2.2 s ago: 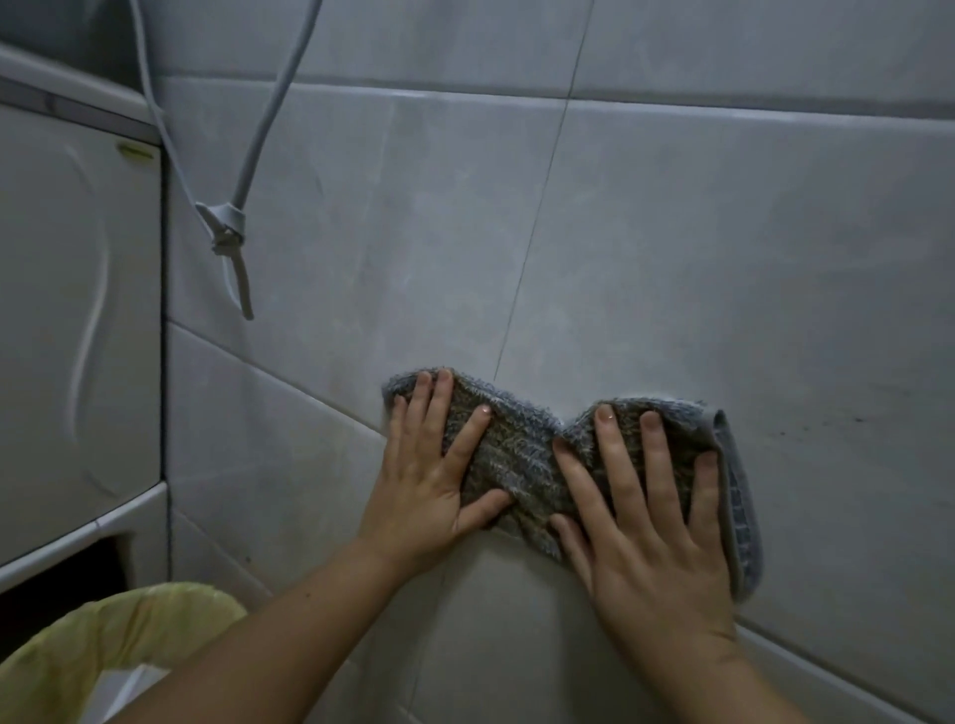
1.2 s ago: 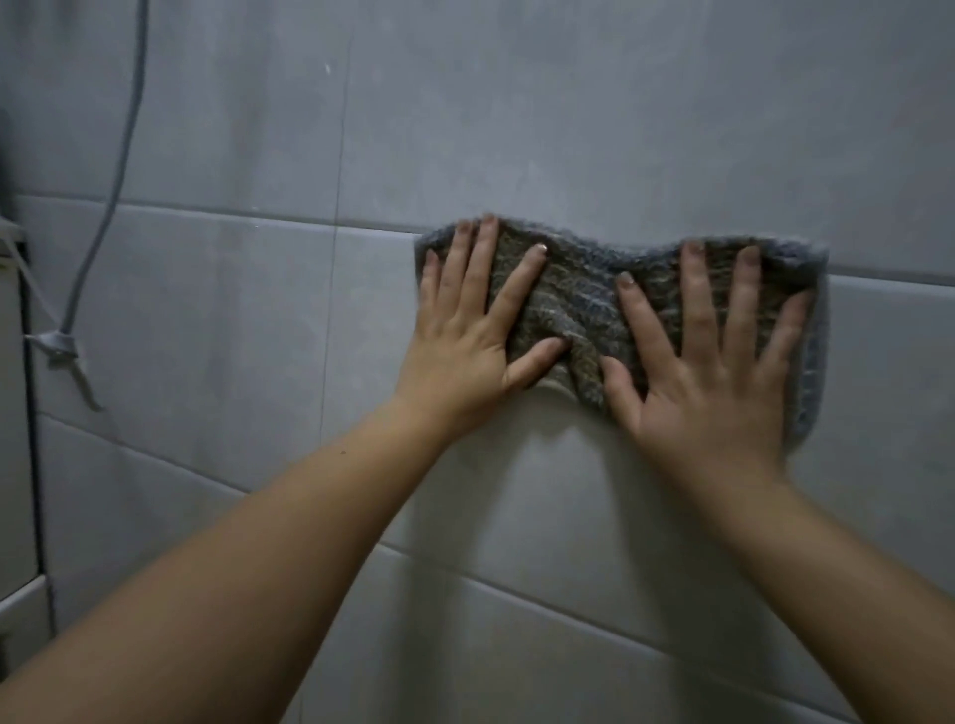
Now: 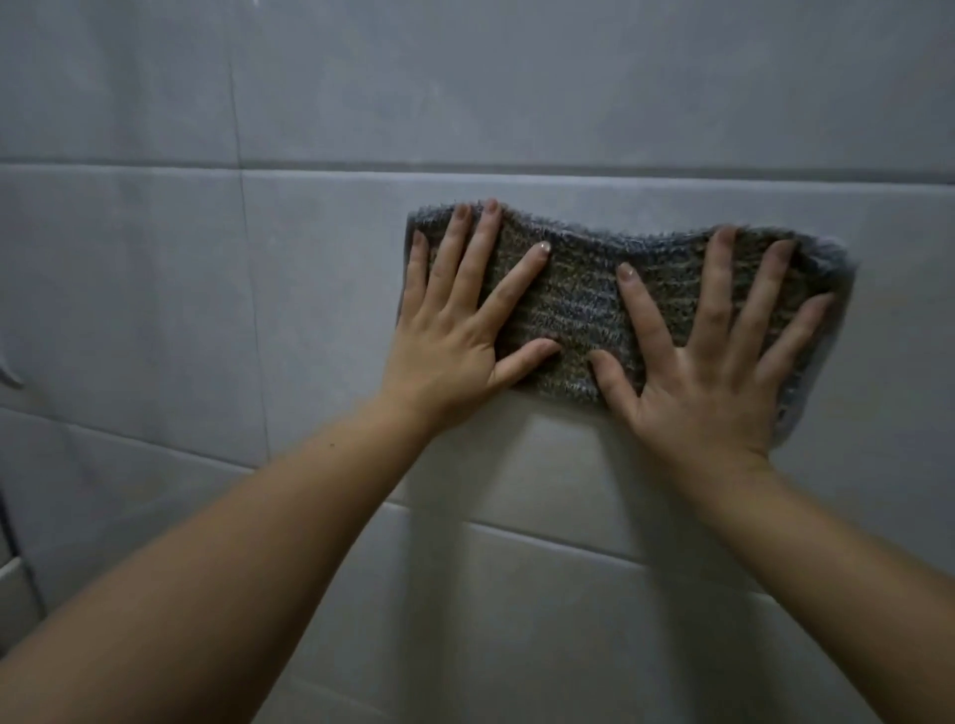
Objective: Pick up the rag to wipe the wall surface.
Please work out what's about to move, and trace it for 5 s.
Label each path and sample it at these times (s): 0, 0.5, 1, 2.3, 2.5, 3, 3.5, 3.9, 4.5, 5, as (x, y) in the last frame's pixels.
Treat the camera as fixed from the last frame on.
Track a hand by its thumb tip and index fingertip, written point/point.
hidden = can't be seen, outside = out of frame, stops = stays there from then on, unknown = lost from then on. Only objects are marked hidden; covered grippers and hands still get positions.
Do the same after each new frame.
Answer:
gray striped rag: (615, 313) (428, 445) (444, 473) (821, 390) (910, 251) (895, 413) (701, 482) (640, 519) outside outside
left hand: (546, 331)/(527, 243) (387, 457)/(364, 386) (417, 477)/(378, 412) (790, 397)/(762, 294) (896, 270)/(872, 155) (845, 434)/(836, 331) (658, 498)/(643, 413) (637, 532)/(617, 453) (911, 516)/(895, 414) outside
right hand: (602, 340)/(639, 258) (423, 470)/(428, 402) (452, 501)/(456, 437) (825, 421)/(879, 329) (915, 299)/outside (902, 449)/outside (707, 512)/(749, 441) (673, 553)/(683, 490) outside outside

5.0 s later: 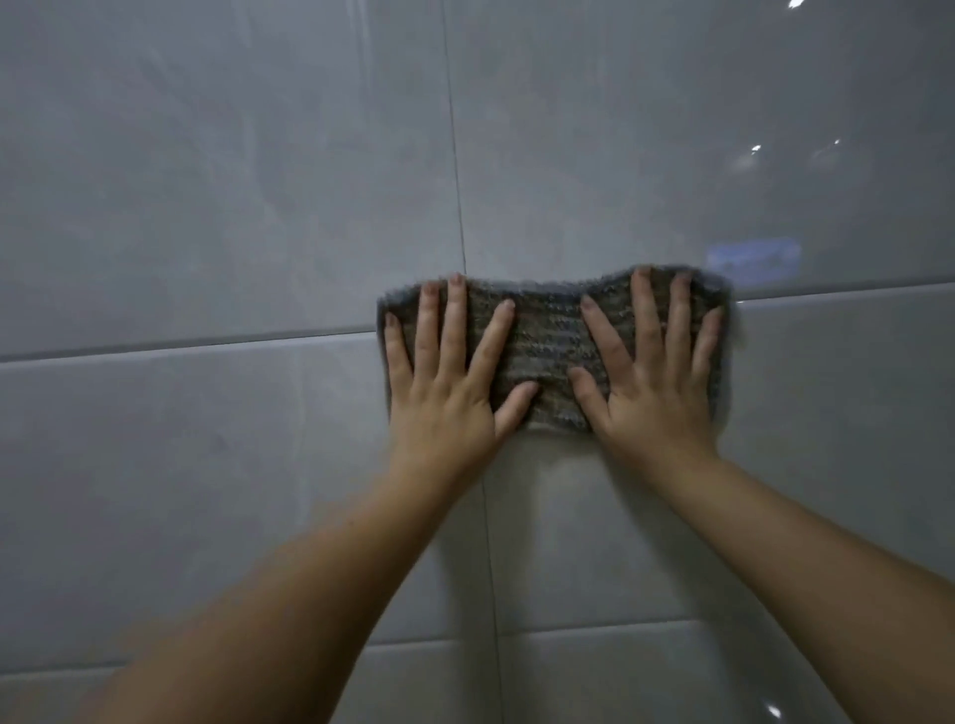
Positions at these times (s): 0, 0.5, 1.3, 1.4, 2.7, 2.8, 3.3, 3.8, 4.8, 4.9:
gray striped rag: (554, 352) (567, 373) (582, 461) (568, 473) (590, 590) (628, 555) (679, 475) (762, 364) (867, 434) (871, 411)
left hand: (523, 381)/(492, 304) (557, 392)/(532, 312) (546, 511)/(534, 413) (533, 531)/(518, 428) (583, 606)/(562, 537) (613, 576)/(594, 504) (661, 484)/(643, 410) (754, 378)/(728, 303) (863, 447)/(861, 375) (875, 409)/(872, 341)
right hand: (577, 363)/(595, 298) (585, 394)/(590, 329) (596, 482)/(619, 403) (581, 493)/(610, 412) (603, 590)/(599, 534) (630, 554)/(632, 498) (687, 469)/(702, 410) (782, 363)/(812, 298) (875, 436)/(901, 380) (881, 405)/(902, 344)

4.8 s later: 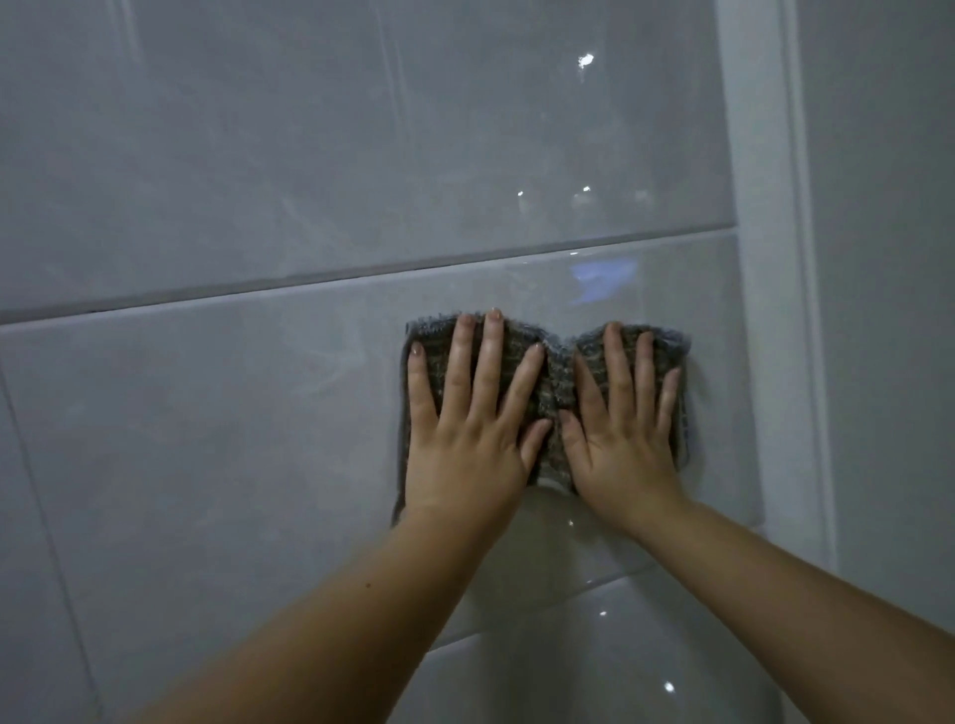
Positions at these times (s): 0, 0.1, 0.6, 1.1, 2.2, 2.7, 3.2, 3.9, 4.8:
gray striped rag: (548, 406) (551, 382) (641, 327) (616, 416) (178, 658) (420, 608) (646, 503) (506, 509) (515, 550)
left hand: (540, 420)/(528, 345) (545, 379)/(535, 309) (634, 330)/(623, 260) (604, 431)/(592, 359) (176, 697)/(123, 614) (425, 633)/(386, 560) (630, 512)/(620, 447) (496, 518)/(492, 444) (499, 570)/(497, 495)
right hand: (560, 407)/(573, 347) (563, 376)/(573, 312) (649, 322)/(674, 261) (630, 412)/(662, 357) (203, 659)/(176, 583) (445, 603)/(430, 542) (650, 491)/(660, 434) (516, 497)/(531, 425) (529, 543)/(561, 479)

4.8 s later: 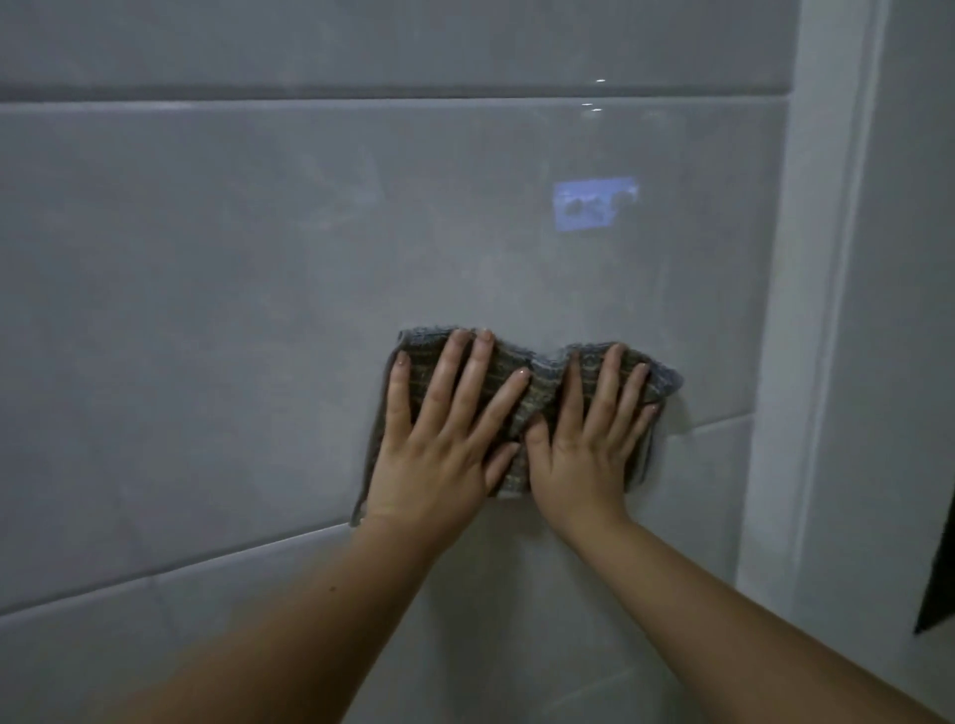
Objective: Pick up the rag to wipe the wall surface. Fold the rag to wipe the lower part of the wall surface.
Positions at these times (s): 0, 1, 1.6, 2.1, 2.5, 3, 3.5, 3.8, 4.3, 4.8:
gray striped rag: (522, 417) (351, 572) outside outside outside outside outside outside outside outside
left hand: (506, 433)/(510, 361) (431, 662)/(389, 514) outside outside outside outside outside outside outside outside
right hand: (534, 413)/(571, 355) (438, 539)/(433, 473) outside outside outside outside outside outside outside outside

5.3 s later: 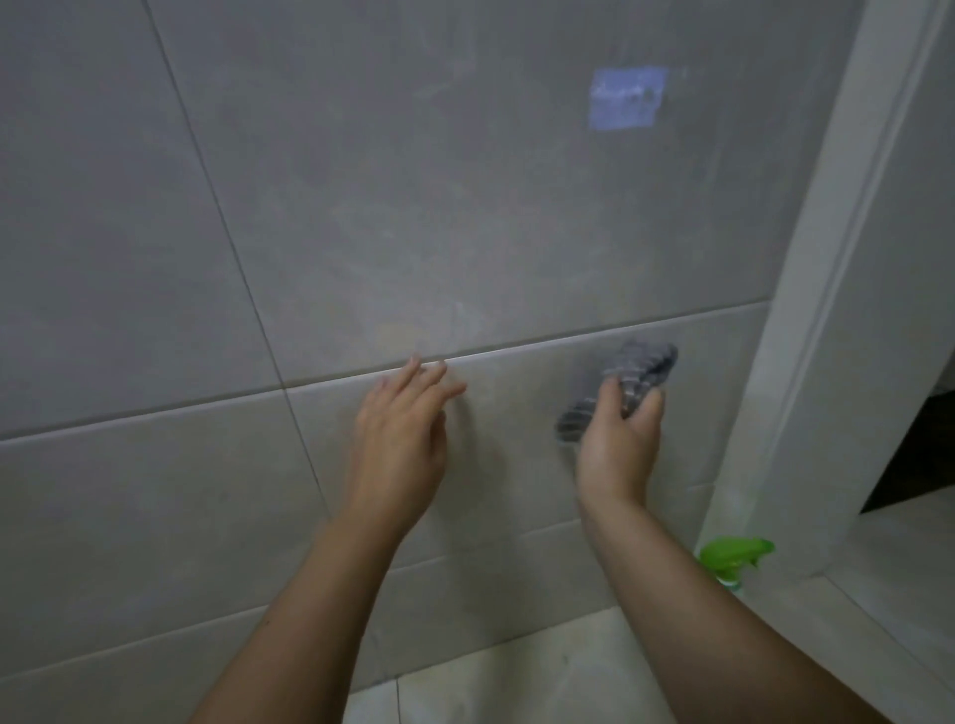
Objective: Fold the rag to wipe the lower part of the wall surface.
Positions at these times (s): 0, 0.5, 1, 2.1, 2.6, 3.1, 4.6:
gray striped rag: (624, 382) (602, 340) (626, 344) (719, 382) (587, 411) (553, 401) (581, 457)
left hand: (432, 412)/(456, 379) (457, 411)/(472, 358) (488, 409)/(482, 350) (512, 433)/(521, 377) (475, 473)/(493, 417) (406, 486)/(412, 428) (477, 470)/(464, 418)
right hand: (600, 374)/(602, 383) (554, 342)/(587, 310) (593, 339)/(630, 299) (704, 368)/(739, 355) (552, 394)/(595, 367) (503, 397)/(538, 361) (561, 439)/(597, 416)

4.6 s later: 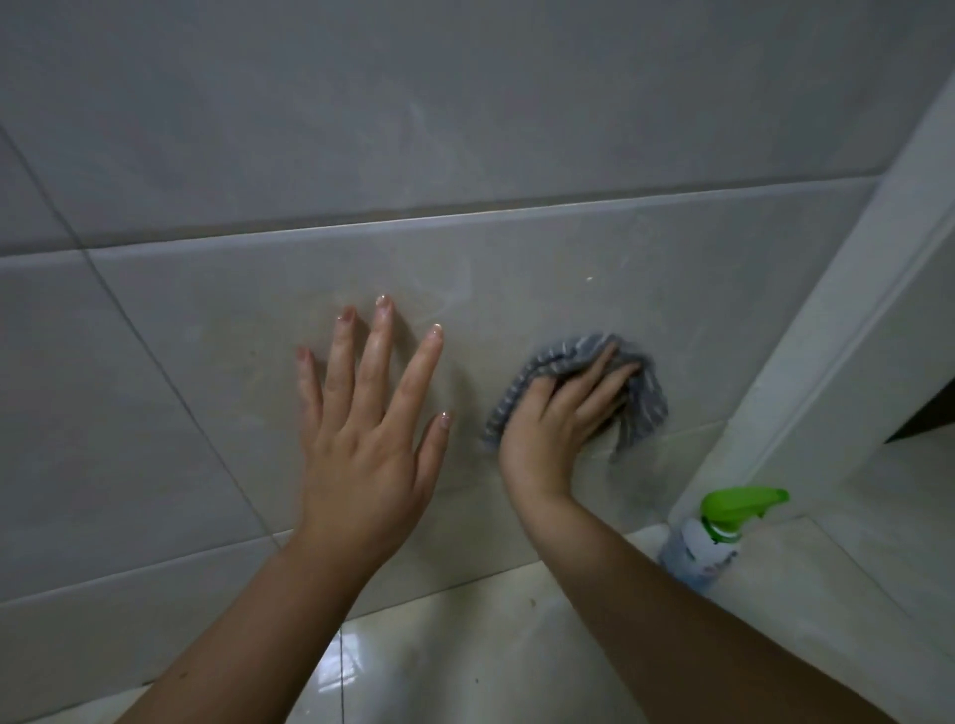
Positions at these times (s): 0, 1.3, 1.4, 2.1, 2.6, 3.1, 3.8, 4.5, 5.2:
gray striped rag: (585, 388) (660, 424) (633, 417) (451, 388) (355, 373) (360, 301) (386, 253) (294, 401) (278, 394)
left hand: (441, 402)/(422, 323) (425, 430)/(428, 352) (417, 430)/(416, 350) (219, 408)/(180, 322) (89, 403)/(9, 309) (20, 419)/outside (6, 422)/outside (26, 416)/outside (145, 415)/(164, 344)
right hand: (560, 362)/(610, 333) (670, 398)/(699, 406) (624, 397)/(651, 398) (376, 405)/(404, 347) (286, 415)/(275, 332) (275, 282)/(317, 205) (337, 233)/(393, 152) (210, 409)/(189, 353) (249, 418)/(199, 362)

